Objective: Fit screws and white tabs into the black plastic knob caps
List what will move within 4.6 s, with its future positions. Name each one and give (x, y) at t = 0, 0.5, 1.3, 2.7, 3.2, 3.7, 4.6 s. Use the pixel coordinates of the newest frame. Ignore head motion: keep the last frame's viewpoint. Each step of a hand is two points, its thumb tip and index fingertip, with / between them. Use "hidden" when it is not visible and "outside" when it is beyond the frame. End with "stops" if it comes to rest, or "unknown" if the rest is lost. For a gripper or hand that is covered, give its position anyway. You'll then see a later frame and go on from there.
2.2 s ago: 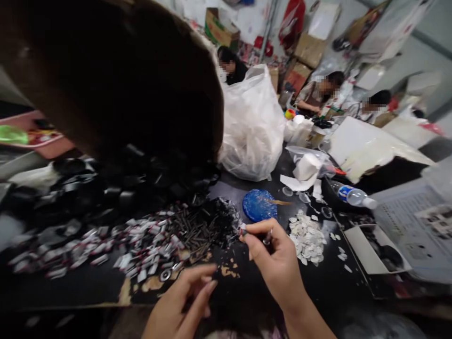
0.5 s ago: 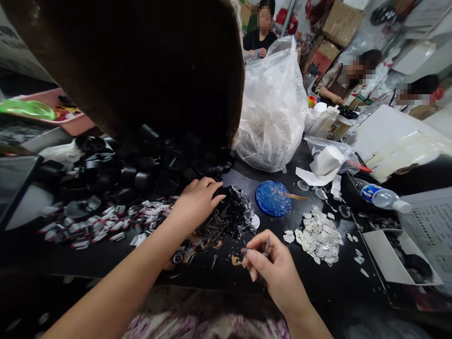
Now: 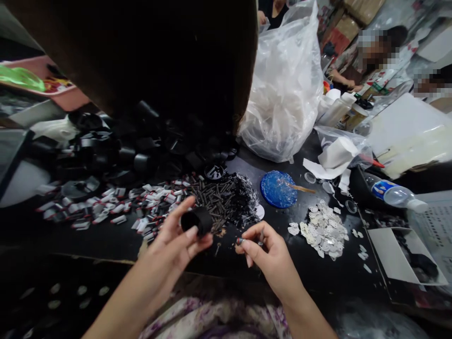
small metal hand tool: (260, 242) (236, 248) (216, 244) (261, 235) (297, 194) (306, 201) (276, 239)
black plastic knob cap: (196, 222) (187, 235) (169, 257) (216, 236) (218, 234) (221, 232) (237, 233)
white tab with red tip: (239, 242) (214, 252) (197, 242) (243, 229) (288, 189) (289, 192) (250, 231)
right hand: (241, 241)/(244, 240) (221, 250)/(218, 252) (209, 240)/(202, 238) (254, 222)/(254, 223) (292, 191)/(291, 192) (292, 193)/(292, 197) (253, 231)/(253, 233)

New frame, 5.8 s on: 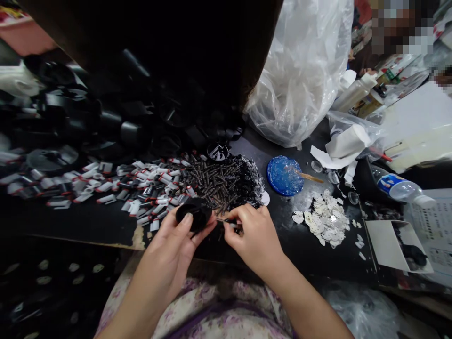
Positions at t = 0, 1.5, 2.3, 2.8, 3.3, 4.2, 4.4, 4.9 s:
small metal hand tool: (238, 228) (253, 245) (240, 230) (248, 241) (263, 220) (257, 235) (257, 239) (254, 244)
black plastic knob cap: (194, 215) (216, 236) (206, 229) (216, 238) (224, 232) (237, 222) (240, 226) (241, 225)
left hand: (195, 212)/(199, 208) (215, 228)/(218, 221) (206, 221)/(211, 218) (216, 232)/(221, 222) unknown
right hand: (227, 223)/(227, 221) (233, 233)/(231, 235) (242, 243)/(230, 227) (239, 246)/(237, 251) (257, 222)/(254, 223) (251, 230)/(248, 234) (252, 230)/(247, 236) (249, 233)/(247, 241)

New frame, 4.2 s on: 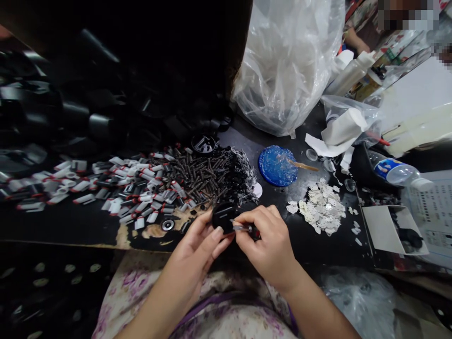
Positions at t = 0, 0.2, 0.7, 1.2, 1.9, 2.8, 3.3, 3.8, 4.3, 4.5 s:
small metal hand tool: (246, 229) (246, 232) (243, 238) (294, 208) (259, 228) (245, 247) (293, 238) (248, 207) (216, 168) (217, 166)
flat white plate piece: hidden hidden hidden hidden (242, 226) (233, 229) hidden hidden hidden hidden
left hand: (221, 223)/(219, 210) (230, 231)/(225, 219) (231, 231)/(229, 222) (225, 226)/(226, 211) (223, 218)/(229, 210) (230, 231)/(226, 224) unknown
right hand: (240, 224)/(237, 228) (241, 224)/(236, 230) (238, 227)/(237, 235) (287, 209)/(279, 205) (245, 224)/(246, 222) (238, 235)/(233, 237) (278, 239)/(276, 236) (248, 211)/(246, 211) (220, 171)/(212, 162) (215, 171)/(207, 157)

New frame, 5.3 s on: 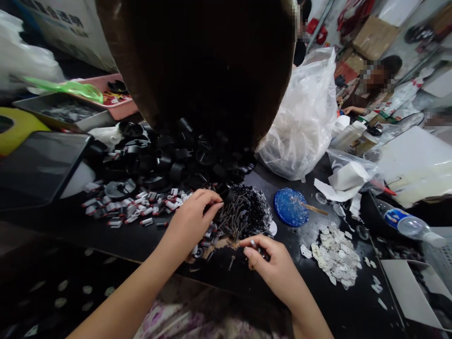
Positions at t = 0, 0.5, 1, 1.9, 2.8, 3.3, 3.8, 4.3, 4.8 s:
small metal hand tool: (258, 249) (259, 256) (223, 234) (228, 226) (245, 247) (313, 215) (308, 214) (296, 239) (282, 251)
black plastic knob cap: (235, 222) (236, 255) (198, 236) (192, 239) (206, 246) (221, 245) (236, 245) (249, 244) (246, 250)
white tab with red tip: hidden hidden (215, 242) (214, 233) (231, 243) (303, 211) (299, 210) (272, 234) (261, 245)
left hand: (221, 203)/(222, 204) (225, 269)/(234, 253) (195, 234)/(197, 226) (192, 235)/(193, 225) (209, 240)/(211, 231) unknown
right hand: (245, 248)/(239, 246) (240, 255)/(241, 250) (221, 234)/(223, 234) (226, 227)/(228, 226) (232, 247)/(235, 246) (307, 213)/(309, 214) (304, 211)/(304, 212) (280, 231)/(281, 237) (265, 247)/(266, 250)

